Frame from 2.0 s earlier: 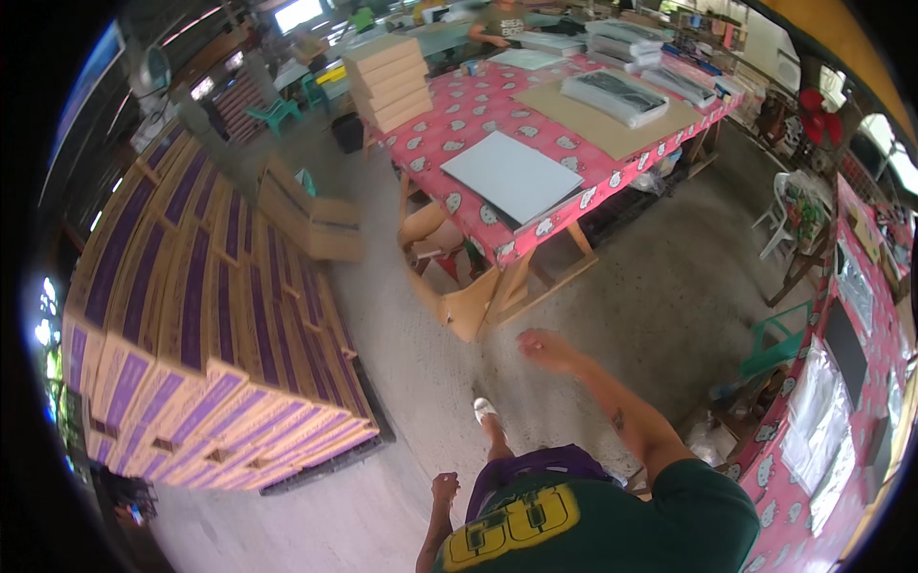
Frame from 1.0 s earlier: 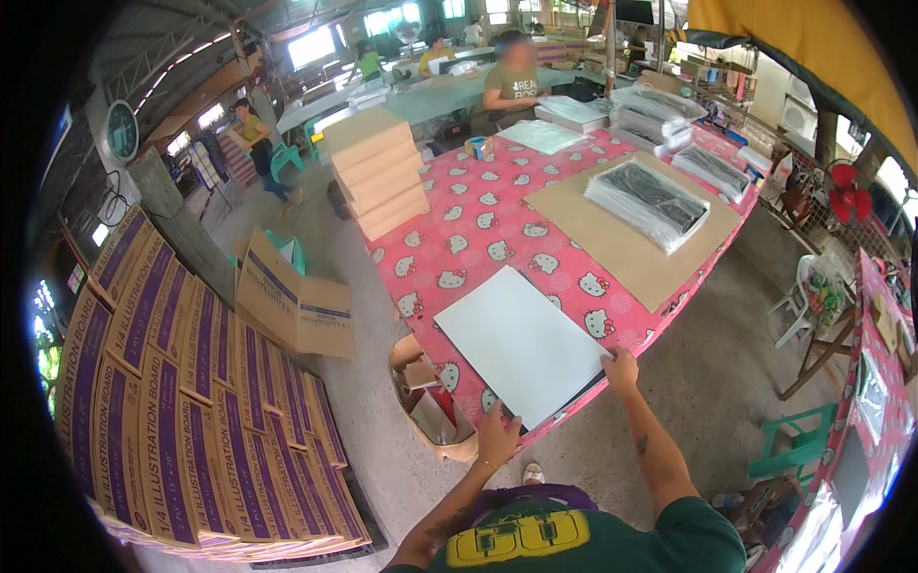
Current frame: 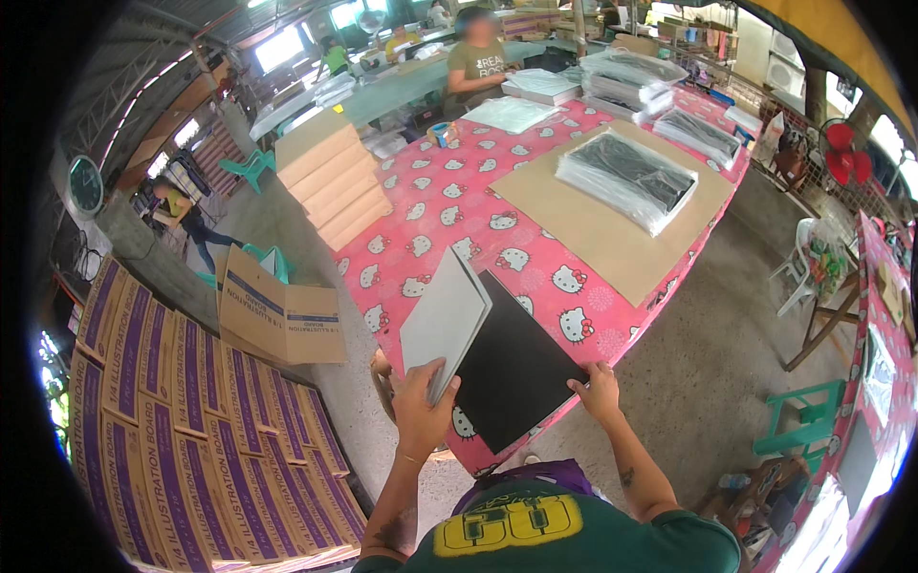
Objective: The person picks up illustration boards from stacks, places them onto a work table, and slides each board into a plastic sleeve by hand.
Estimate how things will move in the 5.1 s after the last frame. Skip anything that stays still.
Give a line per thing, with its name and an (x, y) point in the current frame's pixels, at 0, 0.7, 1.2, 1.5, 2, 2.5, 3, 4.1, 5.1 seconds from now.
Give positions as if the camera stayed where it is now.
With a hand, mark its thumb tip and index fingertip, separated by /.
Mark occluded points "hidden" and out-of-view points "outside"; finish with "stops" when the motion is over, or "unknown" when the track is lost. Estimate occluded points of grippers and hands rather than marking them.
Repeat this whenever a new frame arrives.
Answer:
bunch of white-faced illustration boards: (445, 319) (399, 312) (390, 305) (387, 311) (441, 330) (473, 341) (483, 351) (491, 348) (496, 351)
single black illustration board: (509, 362) (519, 325) (584, 252) (515, 338) (504, 369) (537, 397) (492, 289) hidden hidden
single white illustration board: hidden (508, 421) (508, 421) (508, 421) (508, 421) (508, 421) (482, 431) hidden hidden
left hand: (455, 381)/(442, 363) (398, 367)/(390, 348) (384, 363)/(376, 347) (377, 362)/(367, 347) (442, 391)/(432, 372) (507, 408)/(491, 384) (519, 426)/(508, 400) (513, 444)/(486, 406) (511, 445)/(491, 414)
right hand: (572, 383)/(584, 366) (606, 298)/(605, 296) (706, 264)/(702, 255) (616, 344)/(611, 343) (563, 390)/(581, 367) (569, 386)/(586, 363) (583, 375)/(591, 365) (579, 375)/(592, 369) (581, 372)/(597, 369)

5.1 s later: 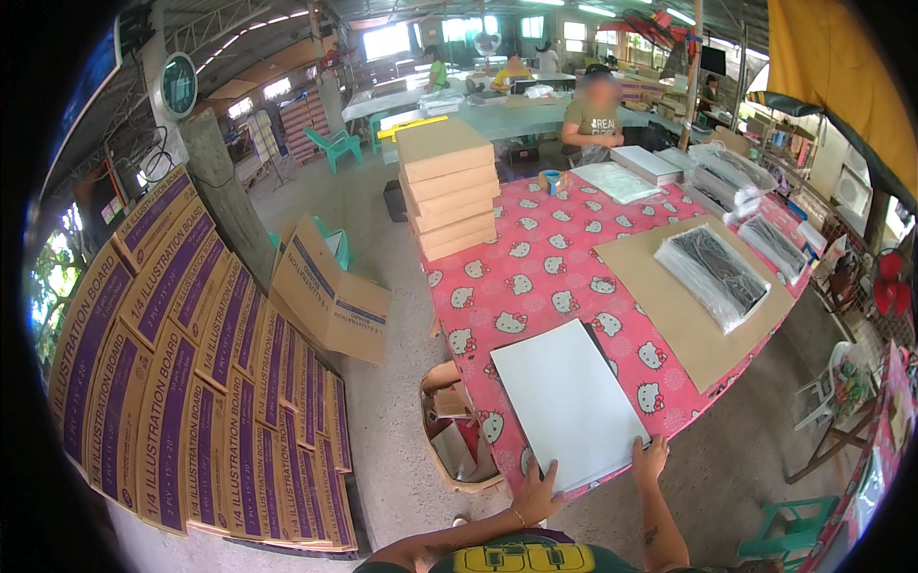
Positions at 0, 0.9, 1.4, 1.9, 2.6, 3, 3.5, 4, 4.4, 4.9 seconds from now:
left hand: (564, 493)/(553, 461) (545, 502)/(538, 467) (400, 493)/(402, 479) (343, 395)/(346, 394) (336, 257)/(340, 263) (349, 200)/(353, 204) (373, 164)/(375, 164) (398, 148)/(400, 152) (441, 136)/(444, 138) (479, 127)/(481, 130)
right hand: (639, 441)/(652, 441) (649, 438)/(662, 436) (457, 413)/(461, 413) (345, 386)/(345, 400) (339, 258)/(338, 265) (355, 206)/(354, 214) (373, 163)/(372, 168) (397, 147)/(396, 153) (442, 133)/(441, 137) (497, 100)/(497, 105)

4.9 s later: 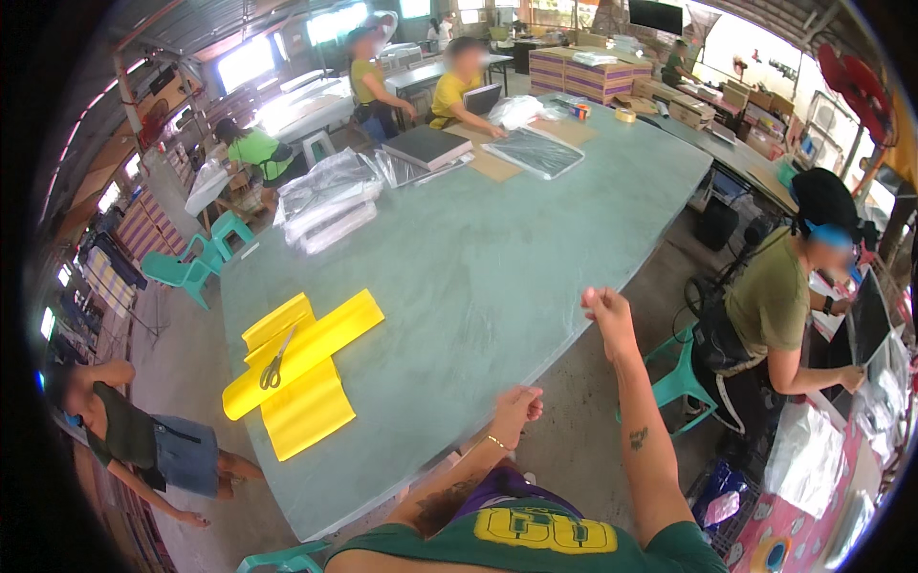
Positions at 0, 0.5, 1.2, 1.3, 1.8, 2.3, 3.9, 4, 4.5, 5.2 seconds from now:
thin bunch of black illustration boards: hidden hidden hidden hidden hidden hidden (482, 92) (482, 92) (478, 118) (372, 344)
left hand: (534, 391)/(539, 395) (550, 305)/(546, 304) (534, 286)/(526, 283) (534, 286)/(527, 283) (534, 285)/(528, 282) (534, 286)/(528, 284) (534, 286)/(528, 285) (534, 287)/(528, 286) (535, 284)/(529, 286) (448, 393)/(429, 393)
right hand: (589, 293)/(584, 302) (548, 132)/(543, 124) (509, 125)/(503, 128) (508, 141)/(503, 143) (517, 213)/(511, 214) (517, 212)/(510, 214) (528, 98)/(509, 115) (522, 94)/(505, 111) (497, 141)/(490, 142) (476, 304)/(453, 301)

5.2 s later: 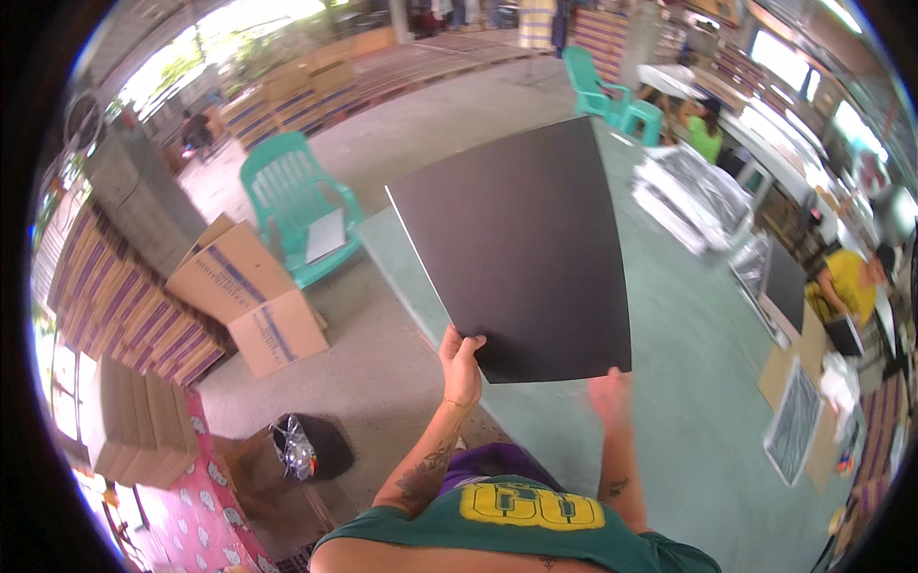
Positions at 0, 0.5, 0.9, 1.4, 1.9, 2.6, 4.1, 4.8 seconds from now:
thin bunch of black illustration boards: (524, 258) (470, 287) (391, 256) (272, 313) (207, 304) (143, 338) (98, 425) (88, 431)
left hand: (482, 340)/(481, 320) (405, 326)/(402, 316) (352, 315)/(349, 309) (259, 332)/(258, 335) (207, 341)/(204, 343) (150, 369)/(150, 373) (110, 429)/(112, 430) (95, 444)/(97, 446)
right hand: (594, 371)/(598, 346) (492, 309)/(508, 288) (426, 280)/(429, 267) (287, 269)/(284, 266) (230, 285)/(226, 285) (155, 322)/(154, 322) (101, 405)/(103, 406) (94, 418)/(96, 419)

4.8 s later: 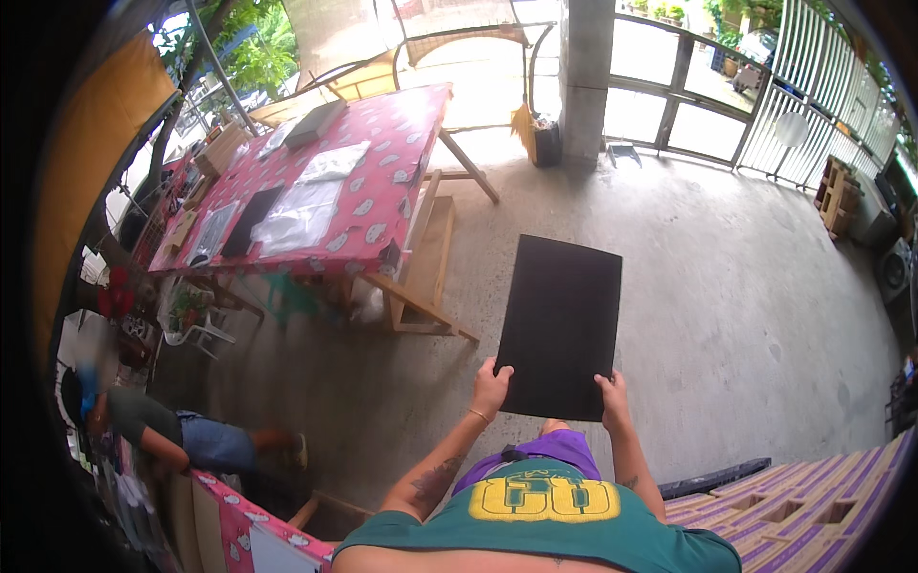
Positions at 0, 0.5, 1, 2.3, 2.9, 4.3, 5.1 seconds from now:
thin bunch of black illustration boards: (561, 328) (556, 211) (544, 125) (487, 63) (442, 49) (324, 98) (315, 127)
left hand: (510, 369)/(508, 365) (528, 252)/(526, 253) (524, 169)/(521, 171) (502, 86)/(500, 96) (453, 59)/(453, 65) (353, 91)/(349, 96) (339, 113)/(338, 116)
right hand: (598, 376)/(599, 368) (599, 231)/(600, 229) (579, 144)/(579, 141) (513, 62)/(511, 61) (463, 55)/(462, 58) (327, 88)/(318, 90) (312, 117)/(301, 124)

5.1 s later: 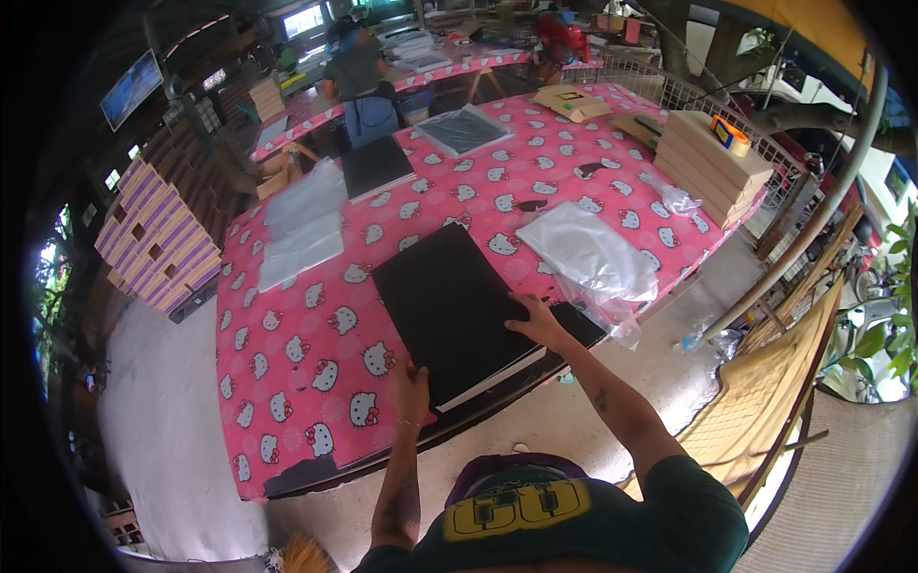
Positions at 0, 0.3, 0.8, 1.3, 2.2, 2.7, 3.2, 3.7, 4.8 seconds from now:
bundle of clear plastic sleeves: (588, 255) (588, 255) (588, 255) (588, 255) (588, 255) (588, 255) (588, 255) (583, 258) (563, 270)
left hand: (423, 370)/(410, 357) (426, 376)/(412, 363) (425, 379)/(414, 368) (455, 394)/(417, 366) (441, 382)/(431, 381) (432, 375)/(428, 375) (427, 385)/(418, 379) (468, 324)/(449, 311) (529, 263)/(527, 263)
right hand: (508, 325)/(513, 291) (513, 327)/(515, 296) (516, 335)/(519, 308) (531, 369)/(519, 313) (523, 336)/(529, 307) (517, 333)/(527, 324) (556, 313)/(558, 304) (615, 256)/(628, 240) (586, 258)/(594, 243)

